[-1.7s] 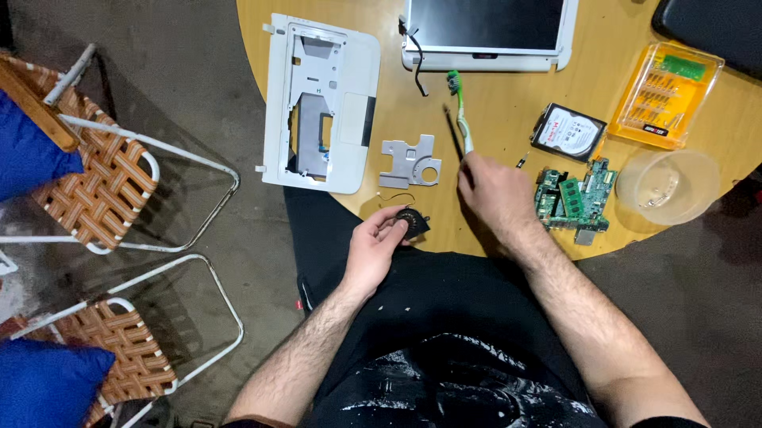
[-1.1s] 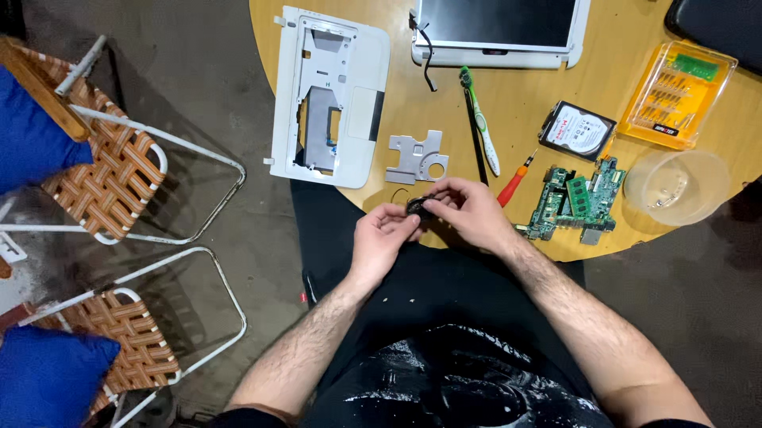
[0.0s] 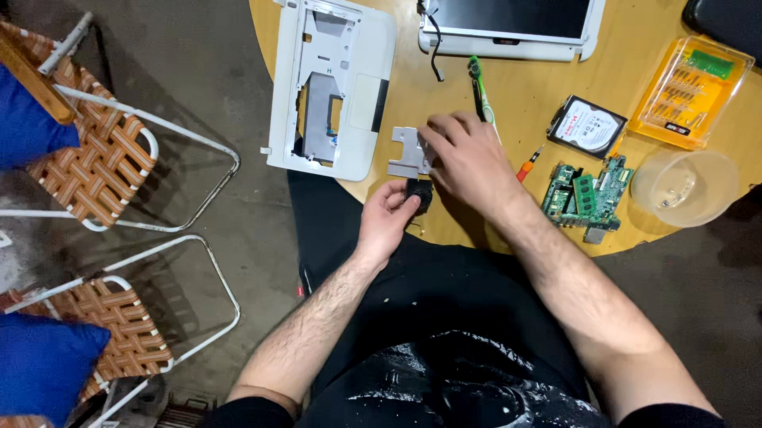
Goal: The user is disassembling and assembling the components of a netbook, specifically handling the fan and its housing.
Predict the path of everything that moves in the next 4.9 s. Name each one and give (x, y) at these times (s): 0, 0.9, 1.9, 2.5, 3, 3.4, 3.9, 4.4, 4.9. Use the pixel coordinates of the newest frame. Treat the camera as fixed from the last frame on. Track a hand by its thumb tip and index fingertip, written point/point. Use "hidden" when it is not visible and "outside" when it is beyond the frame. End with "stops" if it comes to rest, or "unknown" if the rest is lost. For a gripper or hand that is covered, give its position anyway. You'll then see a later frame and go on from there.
small black cooling fan: (419, 195) (427, 202) (450, 209) (449, 216) (441, 213) (447, 222) (457, 218) (454, 215) (453, 213)
silver metal fan housing plate: (411, 151) (494, 155) (480, 193) (486, 192) (471, 202) (478, 197) stops
left hand: (417, 198)/(414, 186) (426, 209)/(416, 197) (442, 218)/(442, 198) (439, 219)/(447, 196) (434, 197)/(426, 186) (448, 205)/(435, 185) (445, 210)/(448, 192) (443, 212)/(451, 192) (452, 225)/(452, 191)
right hand: (437, 168)/(424, 132) (499, 183)/(504, 166) (476, 208)/(488, 191) (493, 201)/(495, 191) (475, 214)/(477, 196) (482, 210)/(485, 194) (481, 212)/(490, 194) (474, 210)/(487, 197) (472, 209)/(488, 192)

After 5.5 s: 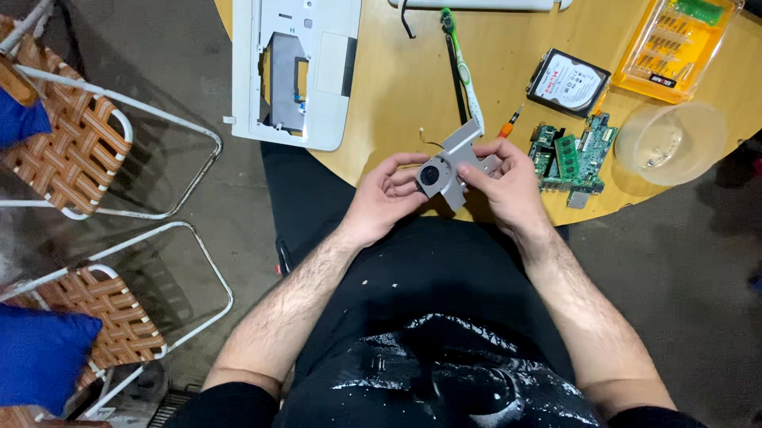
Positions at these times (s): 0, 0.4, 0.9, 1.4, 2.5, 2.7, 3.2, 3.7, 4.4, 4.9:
small black cooling fan: (429, 176) (429, 181) (418, 169) (433, 160) (430, 162) (427, 165) (429, 169) (419, 160) (423, 162) (427, 166)
silver metal fan housing plate: (454, 165) (456, 171) (463, 181) (426, 185) (429, 186) (432, 189) (450, 180) (480, 167) (478, 159) (479, 153)
left hand: (426, 198)/(427, 154) (423, 199)/(423, 162) (415, 182)/(416, 152) (399, 154)/(414, 150) (417, 169)/(418, 153) (414, 166)/(416, 153) (417, 169)/(418, 154) (404, 162)/(405, 148) (411, 165)/(411, 147) (410, 171)/(416, 149)
right hand: (459, 169)/(472, 153) (457, 177)/(479, 126) (480, 166)/(495, 155) (441, 187)/(447, 168) (441, 184)/(451, 158) (443, 185)/(458, 155) (451, 172)/(463, 158) (482, 171)/(496, 147) (472, 161)/(487, 141) (486, 152)/(492, 132)

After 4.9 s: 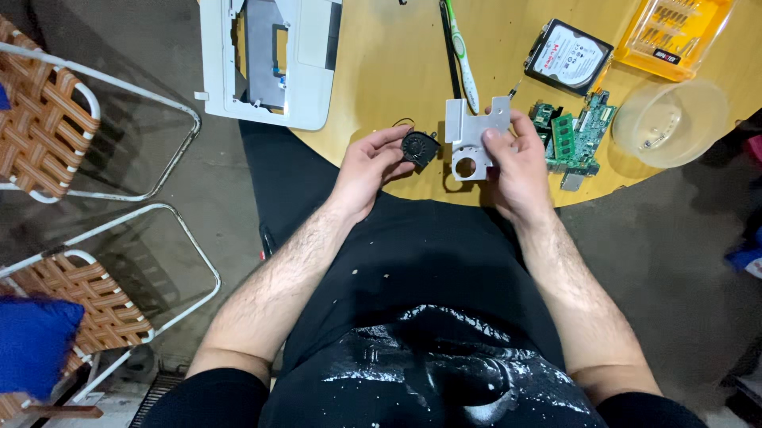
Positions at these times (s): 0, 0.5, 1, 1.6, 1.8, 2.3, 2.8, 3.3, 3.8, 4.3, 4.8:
small black cooling fan: (419, 147) (427, 162) (438, 166) (428, 165) (426, 158) (431, 152) (437, 161) (437, 161) (439, 164) (435, 164) (431, 162)
silver metal fan housing plate: (475, 134) (443, 138) (434, 134) (421, 135) (416, 128) (414, 126) (411, 143) stops
left hand: (402, 153)/(408, 129) (411, 158)/(425, 138) (412, 160)/(424, 149) (415, 141)/(415, 149) (406, 137)/(409, 143) (412, 146)/(409, 144) (421, 152)/(409, 147) (422, 148)/(415, 149) (427, 151)/(410, 160) (421, 147)/(410, 156) (410, 141)/(406, 155)
right hand: (482, 133)/(489, 111) (457, 153)/(470, 123) (444, 151)/(458, 125) (433, 168)/(439, 142) (439, 167)/(445, 146) (434, 163)/(443, 138) (440, 167)/(445, 129) (453, 156)/(447, 132) (455, 155)/(447, 134) (440, 179)/(446, 140) (435, 188)/(442, 138)

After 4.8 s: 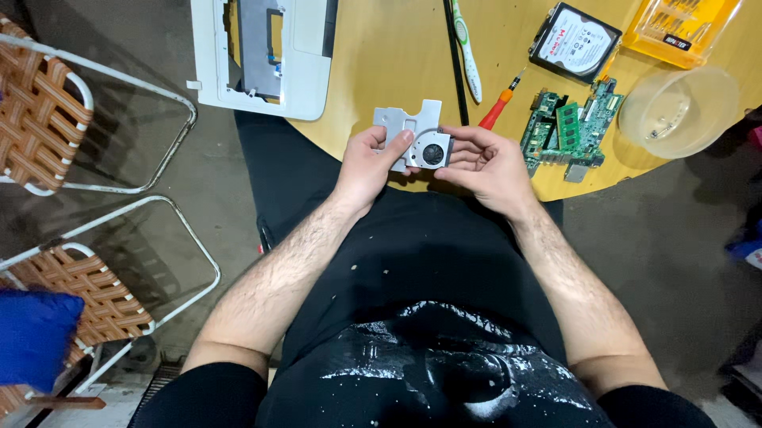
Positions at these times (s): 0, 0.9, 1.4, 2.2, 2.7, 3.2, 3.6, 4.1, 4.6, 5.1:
silver metal fan housing plate: (411, 134) (427, 135) (438, 140) (441, 137) (419, 130) (413, 134) stops
left hand: (411, 132)/(408, 146) (427, 142)/(387, 98) (437, 163)/(442, 114) (436, 157)/(444, 109) (421, 143)/(365, 75) (421, 139)/(402, 121) (419, 135)/(405, 121) (416, 135)/(405, 120) stops
right hand: (437, 180)/(445, 128) (427, 175)/(448, 132) (422, 179)/(446, 132) (427, 179)/(448, 131) (445, 166)/(455, 120) (445, 165)/(450, 123) (445, 181)/(453, 129) (453, 178)/(463, 127) (448, 165)/(456, 130) (446, 154)/(449, 131)

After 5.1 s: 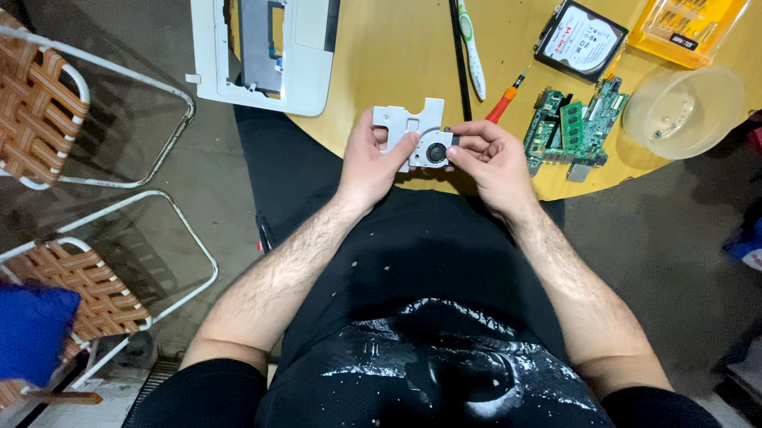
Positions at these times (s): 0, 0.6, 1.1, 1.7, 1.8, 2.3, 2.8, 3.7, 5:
small black cooling fan: (438, 152) (454, 173) (478, 200) (484, 196) (480, 195) (478, 203) (477, 182) (456, 109) (421, 116)
silver metal fan housing plate: (412, 133) (427, 193) (457, 246) (434, 206) (433, 205) (423, 199) (433, 207) (423, 105) (428, 82)
left hand: (414, 133)/(401, 118) (444, 185)/(416, 189) (438, 215)/(434, 237) (386, 149)/(430, 153) (412, 184)/(424, 177) (471, 232)/(423, 172) (462, 198)/(441, 184) (414, 154)/(359, 109) (414, 128)/(395, 88)
right hand: (447, 153)/(451, 130) (455, 171)/(464, 159) (474, 205)/(487, 212) (511, 218)/(499, 220) (501, 212)/(490, 218) (491, 224)/(482, 226) (482, 207)/(517, 206) (450, 120)/(469, 83) (433, 123)/(436, 122)

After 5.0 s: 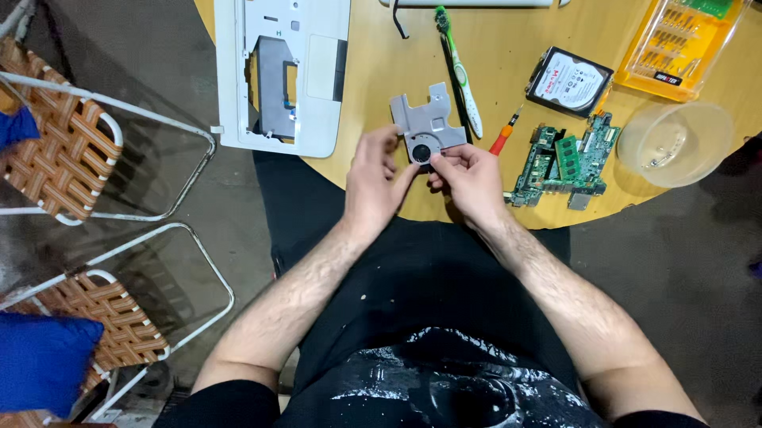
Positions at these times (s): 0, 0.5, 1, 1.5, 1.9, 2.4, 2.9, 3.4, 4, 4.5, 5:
left hand: (415, 165)/(396, 130) (429, 155)/(428, 142) (424, 156)/(425, 147) (423, 154)/(426, 147) (422, 154)/(425, 152) (422, 158)/(422, 153) (417, 160)/(399, 138) (408, 158)/(402, 144) (401, 160)/(401, 139) (400, 163)/(400, 138) (401, 163)/(402, 128)
right hand: (432, 159)/(436, 158) (435, 154)/(438, 153) (444, 166)/(445, 155) (438, 163)/(443, 151) (441, 162)/(444, 153) (439, 161)/(442, 151) (435, 162)/(439, 145) (443, 149)/(435, 144) stops

